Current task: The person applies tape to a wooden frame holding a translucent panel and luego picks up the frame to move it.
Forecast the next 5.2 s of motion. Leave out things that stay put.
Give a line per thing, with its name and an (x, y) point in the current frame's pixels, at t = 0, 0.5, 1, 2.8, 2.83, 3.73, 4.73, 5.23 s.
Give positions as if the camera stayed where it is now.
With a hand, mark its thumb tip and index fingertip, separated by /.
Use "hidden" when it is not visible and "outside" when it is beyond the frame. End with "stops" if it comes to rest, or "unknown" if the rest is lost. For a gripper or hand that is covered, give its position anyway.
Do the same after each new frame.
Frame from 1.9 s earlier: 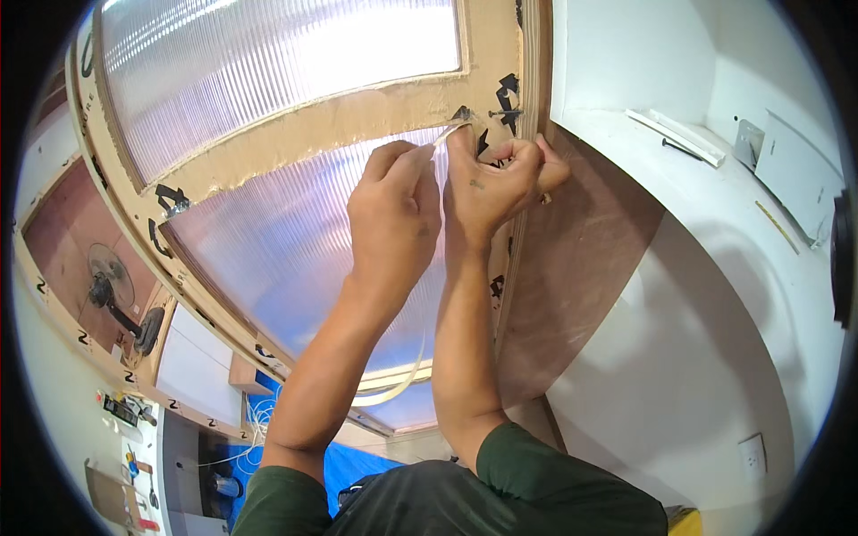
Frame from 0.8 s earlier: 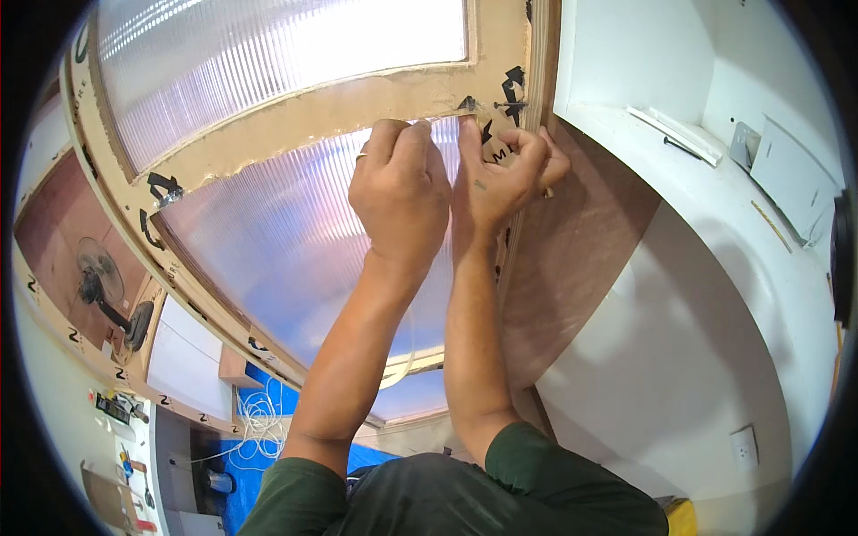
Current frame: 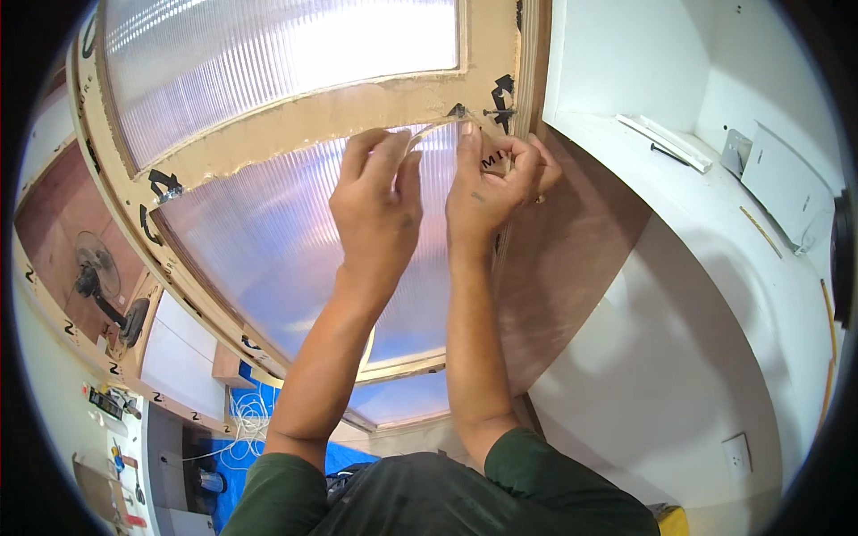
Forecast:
cream edge-banding tape strip: (370, 343) (373, 331) (409, 130) (366, 317) (368, 311) (370, 300) (382, 307) (372, 304)
left hand: (413, 151)/(413, 142) (402, 157)/(398, 148) (394, 151)/(394, 144) (428, 122)/(422, 121) (428, 124)/(419, 119) (433, 122)/(428, 114) (431, 119)/(427, 99) (423, 124)/(425, 114)
right hand: (467, 133)/(492, 144) (464, 129)/(477, 130) (466, 130)/(478, 134) (458, 118)/(485, 127) (458, 119)/(484, 128) (456, 127)/(484, 131) (459, 125)/(504, 139) (452, 129)/(497, 146)

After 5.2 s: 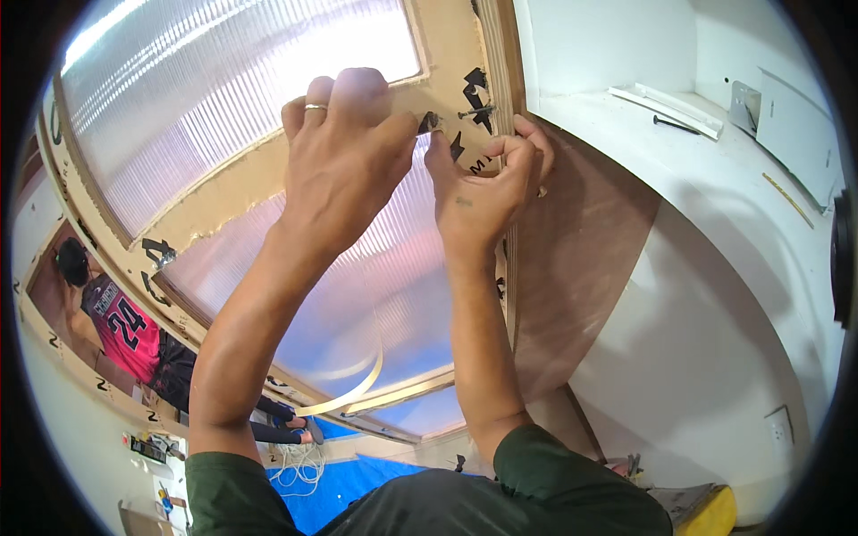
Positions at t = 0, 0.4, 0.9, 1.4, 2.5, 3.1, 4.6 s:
cream edge-banding tape strip: (379, 338) (383, 349) (381, 336) (318, 354) (329, 348) (310, 339) (290, 191)
left hand: (400, 140)/(399, 130) (399, 143)/(390, 116) (379, 200)/(366, 181) (338, 182)/(341, 171) (362, 144)/(362, 113) (323, 160)/(317, 112) (277, 192)/(249, 159)
right hand: (434, 139)/(485, 149) (432, 139)/(490, 140) (414, 139)/(494, 120) (398, 158)/(412, 150) (403, 139)/(392, 113) (400, 144)/(391, 109) (355, 166)/(349, 136)

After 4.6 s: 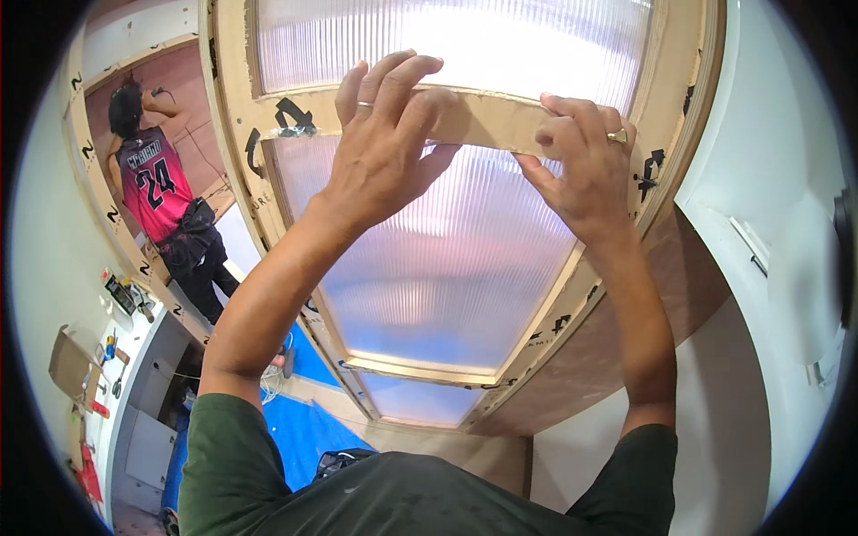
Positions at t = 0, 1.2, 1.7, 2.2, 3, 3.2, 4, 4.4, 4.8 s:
cream edge-banding tape strip: (463, 146) (248, 281) (284, 253) (291, 225) (211, 257) (220, 275) (264, 254) (286, 247) (275, 255)
left hand: (442, 139)/(452, 96) (393, 155)/(392, 155) (369, 147)/(362, 145) (427, 141)/(424, 112) (382, 134)/(396, 80) (382, 139)/(385, 98) (332, 144)/(321, 144) (344, 141)/(332, 152) (331, 144)/(317, 143)
right hand: (523, 159)/(542, 135) (463, 148)/(477, 88) (465, 148)/(470, 89) (460, 139)/(468, 87) (442, 139)/(451, 83) (408, 139)/(410, 83) (386, 136)/(377, 80) (397, 138)/(393, 78) (371, 132)/(358, 78)

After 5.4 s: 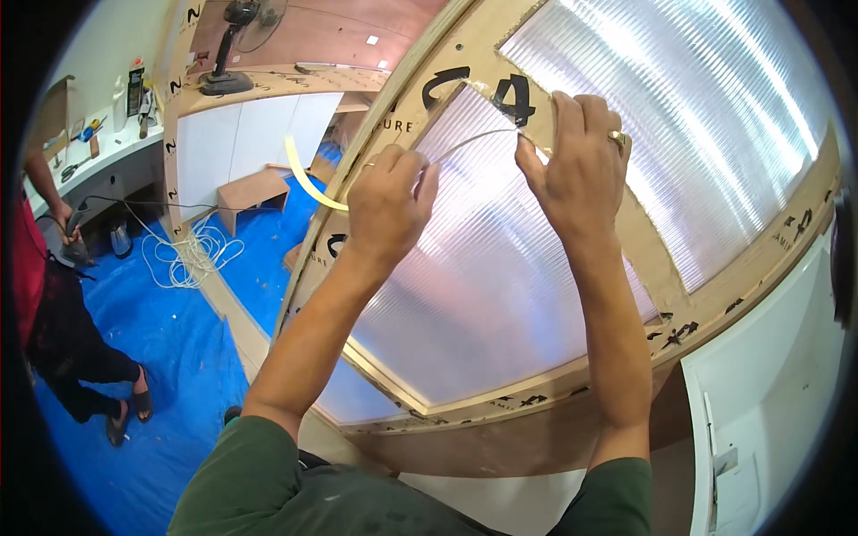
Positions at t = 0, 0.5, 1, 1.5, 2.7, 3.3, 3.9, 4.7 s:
cream edge-banding tape strip: (338, 206) (360, 260) (371, 251) (378, 229) (391, 251) (401, 251) (388, 247) (389, 244)
left hand: (432, 167)/(423, 168) (461, 150)/(456, 143) (467, 136)/(464, 119) (493, 120)/(470, 117) (475, 146)/(466, 120) (480, 141)/(468, 105) (477, 133)/(470, 106) (467, 128)/(468, 115)
right hand: (532, 142)/(559, 103) (519, 131)/(552, 101) (515, 121)/(548, 96) (514, 123)/(553, 88) (501, 107)/(512, 59) (491, 99)/(514, 67) (488, 95)/(516, 67) (484, 95)/(518, 68)

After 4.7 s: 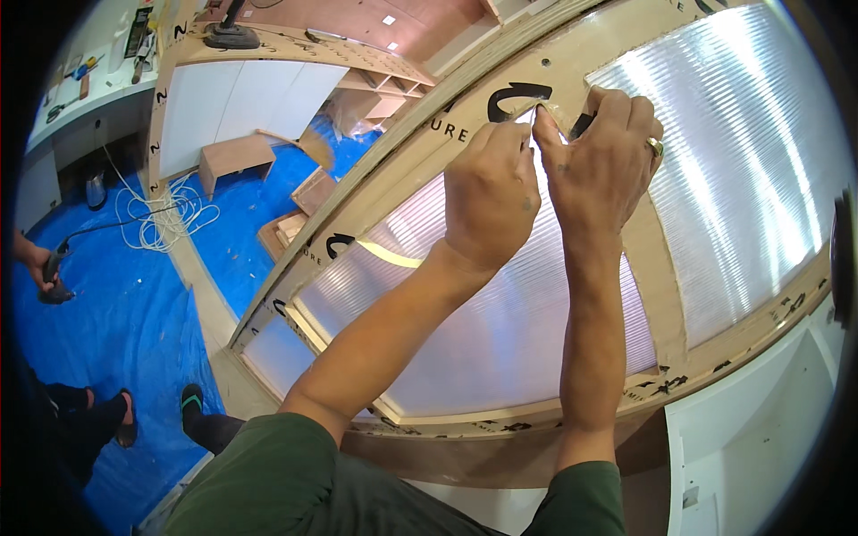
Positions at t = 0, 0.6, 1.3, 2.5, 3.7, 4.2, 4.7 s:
cream edge-banding tape strip: (408, 263) (392, 260) (461, 246) (469, 196) (384, 227) (393, 219) (391, 223)
left hand: (522, 149)/(527, 136) (519, 145)/(530, 109) (517, 144)/(532, 113) (455, 221)/(460, 187) (483, 163)/(508, 119) (486, 161)/(519, 113) (487, 157)/(522, 111)

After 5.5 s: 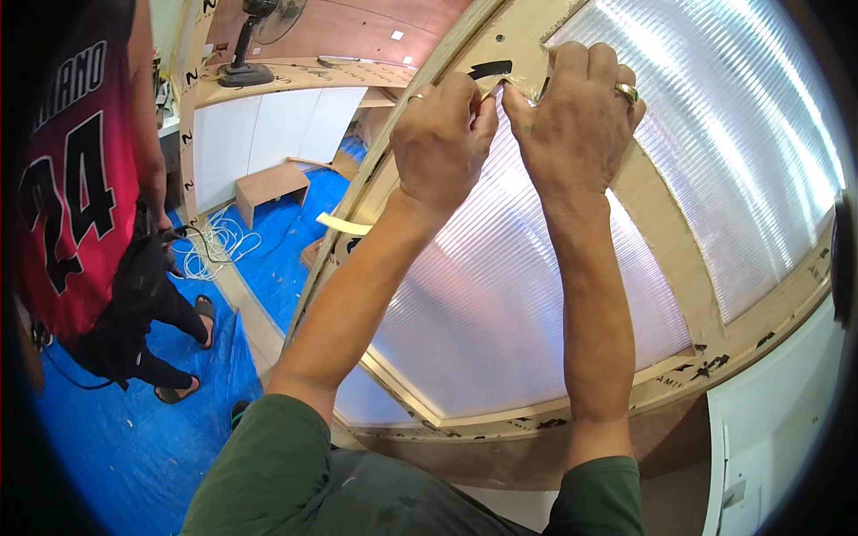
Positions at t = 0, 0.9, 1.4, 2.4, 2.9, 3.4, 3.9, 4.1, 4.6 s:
cream edge-banding tape strip: (362, 229) (351, 231) (370, 228) (422, 180) (436, 158) (434, 158) (435, 160) (443, 149) (458, 119)
left hand: (489, 100)/(473, 102) (475, 124)/(453, 118) (481, 122)/(462, 130) (400, 215)/(393, 210) (417, 175)/(409, 178) (419, 173)/(412, 182) (424, 164)/(405, 160) (426, 159)/(408, 151) (459, 122)/(433, 120)
right hand: (518, 87)/(556, 57) (522, 88)/(559, 64) (497, 91)/(557, 59) (502, 78)/(546, 51) (491, 82)/(550, 50) (501, 81)/(557, 51) (511, 74)/(555, 52) (513, 74)/(558, 52) (505, 89)/(557, 55)

